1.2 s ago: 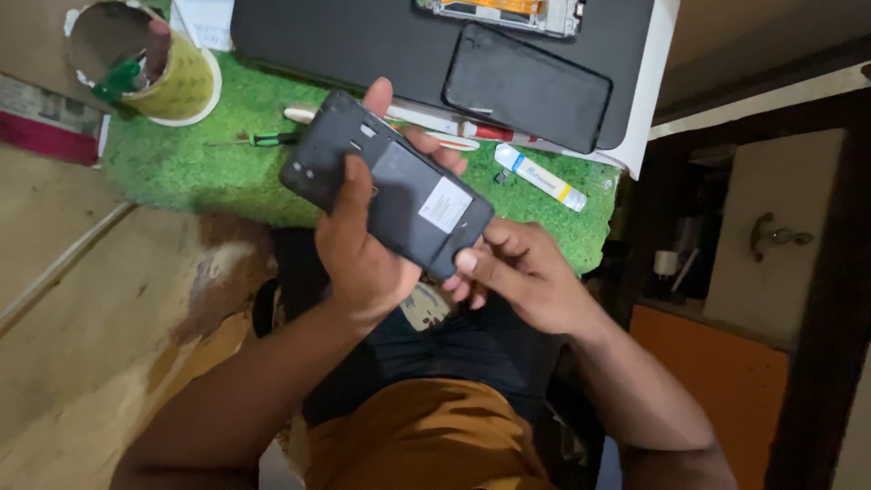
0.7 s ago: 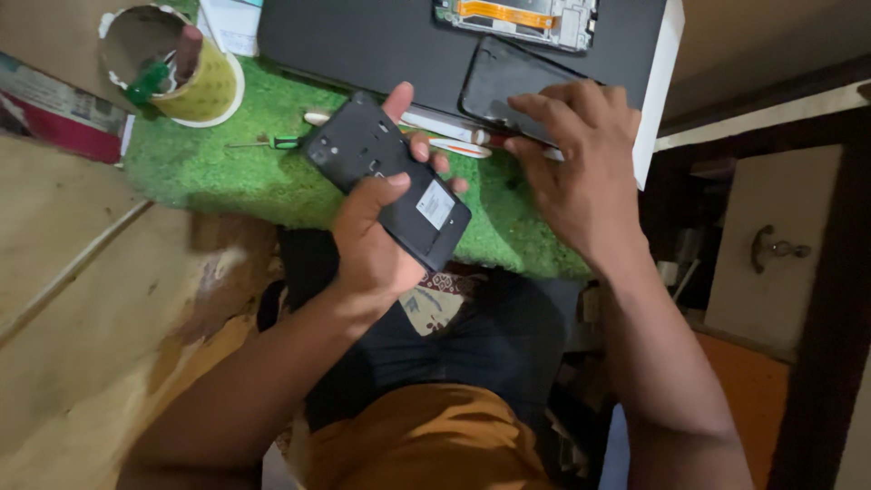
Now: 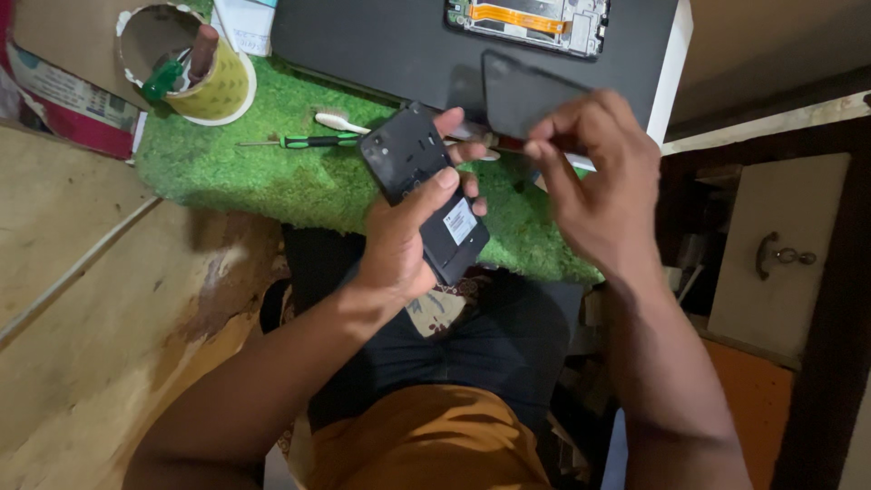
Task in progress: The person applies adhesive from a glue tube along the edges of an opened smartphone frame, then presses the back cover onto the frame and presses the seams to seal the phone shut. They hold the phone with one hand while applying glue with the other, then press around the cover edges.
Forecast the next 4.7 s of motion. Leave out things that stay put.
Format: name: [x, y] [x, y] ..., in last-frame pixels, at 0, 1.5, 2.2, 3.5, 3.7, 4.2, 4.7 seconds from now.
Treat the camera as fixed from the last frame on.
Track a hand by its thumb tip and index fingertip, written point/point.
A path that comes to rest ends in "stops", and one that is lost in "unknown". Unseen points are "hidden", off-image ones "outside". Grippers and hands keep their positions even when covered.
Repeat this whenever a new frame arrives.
black smartphone: [425, 191] [449, 223] [455, 226] [473, 199] [475, 199] [510, 181] [523, 210]
black phone back cover: [542, 101] [523, 151] [530, 173] [478, 199] [479, 201] [515, 178] [524, 210]
left hand: [449, 184]/[456, 124] [451, 183]/[473, 188] [405, 164]/[488, 152] [440, 177]/[464, 139] [444, 181]/[452, 115] [461, 167]/[459, 149] [496, 210]/[507, 192]
right hand: [530, 141]/[540, 145] [487, 224]/[491, 198] [618, 179]/[598, 156] [508, 283]/[509, 221] [499, 295]/[509, 231] [550, 234]/[557, 196] [553, 226]/[551, 202]

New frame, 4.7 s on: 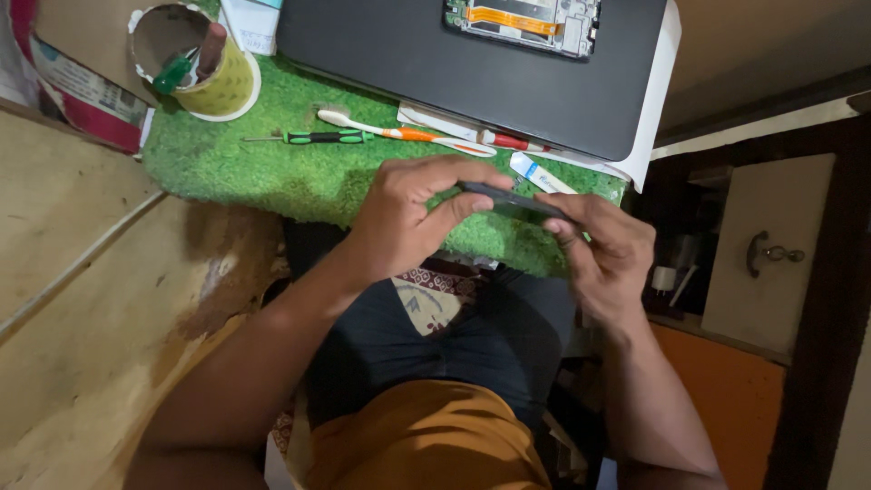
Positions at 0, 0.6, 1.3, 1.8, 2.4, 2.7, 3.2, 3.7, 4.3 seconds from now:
black smartphone: [517, 203] [522, 193] [542, 194] [418, 56] [346, 38] stops
opened phone frame with orange ribbon cable: [520, 24] [520, 24] [520, 24] [520, 24] [520, 24] [520, 24] [511, 109] [498, 232] [502, 211]
left hand: [490, 202]/[502, 185] [471, 175]/[482, 110] [504, 218]/[503, 143] [415, 120]/[363, 64] [381, 82]/[333, 55] [511, 122]/[492, 32] [477, 146]/[484, 132] [467, 264]/[475, 252] [494, 255]/[484, 228]
right hand: [546, 220]/[544, 197] [568, 204]/[567, 172] [602, 182]/[576, 158] [644, 165]/[634, 145] [572, 171]/[581, 164] [573, 178]/[583, 171] [577, 183]/[584, 179] [585, 185]/[592, 174] [571, 183]/[572, 171]

